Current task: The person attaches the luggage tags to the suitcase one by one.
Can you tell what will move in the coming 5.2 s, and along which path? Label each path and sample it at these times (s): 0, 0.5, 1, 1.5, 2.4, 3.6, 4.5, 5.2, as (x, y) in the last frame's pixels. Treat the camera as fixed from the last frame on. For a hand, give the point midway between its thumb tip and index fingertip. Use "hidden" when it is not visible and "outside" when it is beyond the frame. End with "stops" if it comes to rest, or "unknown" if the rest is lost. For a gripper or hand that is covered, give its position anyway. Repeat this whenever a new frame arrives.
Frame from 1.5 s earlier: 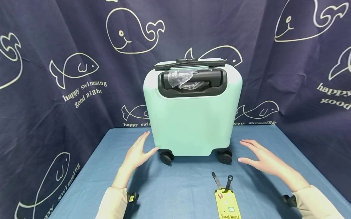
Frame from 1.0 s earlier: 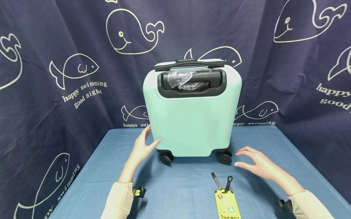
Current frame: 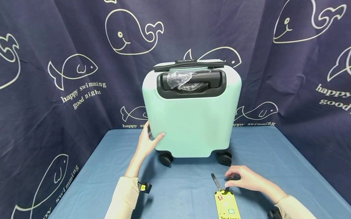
yellow luggage tag with black strap: (228, 207) (228, 207) (227, 206) (227, 206) (228, 202) (230, 195) (232, 185) (231, 172)
right hand: (229, 182) (226, 189) (227, 193) (227, 193) (227, 186) (229, 177) (233, 167) (235, 153)

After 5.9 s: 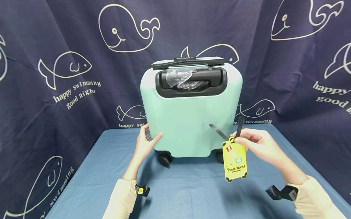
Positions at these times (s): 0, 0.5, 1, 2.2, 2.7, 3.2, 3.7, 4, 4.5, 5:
yellow luggage tag with black strap: (235, 160) (233, 150) (229, 143) (225, 118) (224, 106) (220, 97) (214, 90) (212, 88) (209, 85) (205, 81)
right hand: (238, 140) (238, 131) (235, 125) (231, 97) (230, 85) (225, 76) (216, 65) (212, 65) (209, 64) (205, 59)

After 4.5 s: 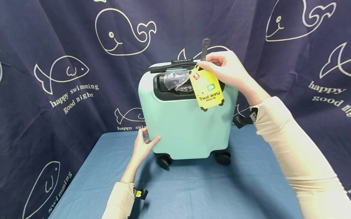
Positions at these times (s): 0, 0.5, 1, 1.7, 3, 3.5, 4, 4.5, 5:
yellow luggage tag with black strap: (206, 87) (203, 83) (202, 80) (203, 80) (200, 76) stops
left hand: (157, 132) (157, 132) (157, 132) (157, 133) (157, 133) (150, 128) (146, 117) (141, 98) (137, 81)
right hand: (206, 67) (202, 62) (201, 59) (198, 62) (194, 57) stops

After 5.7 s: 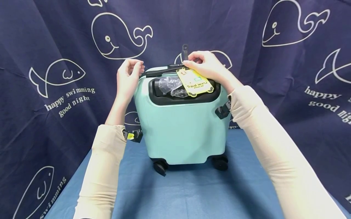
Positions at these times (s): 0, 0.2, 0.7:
left hand: (144, 62) (149, 58) (164, 50)

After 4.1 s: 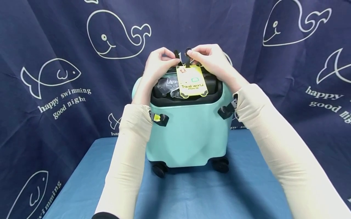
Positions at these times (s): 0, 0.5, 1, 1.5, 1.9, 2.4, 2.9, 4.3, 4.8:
right hand: (191, 54) (187, 48) (187, 49) (186, 50) (186, 52) (186, 56) (186, 58) (188, 53) (189, 54)

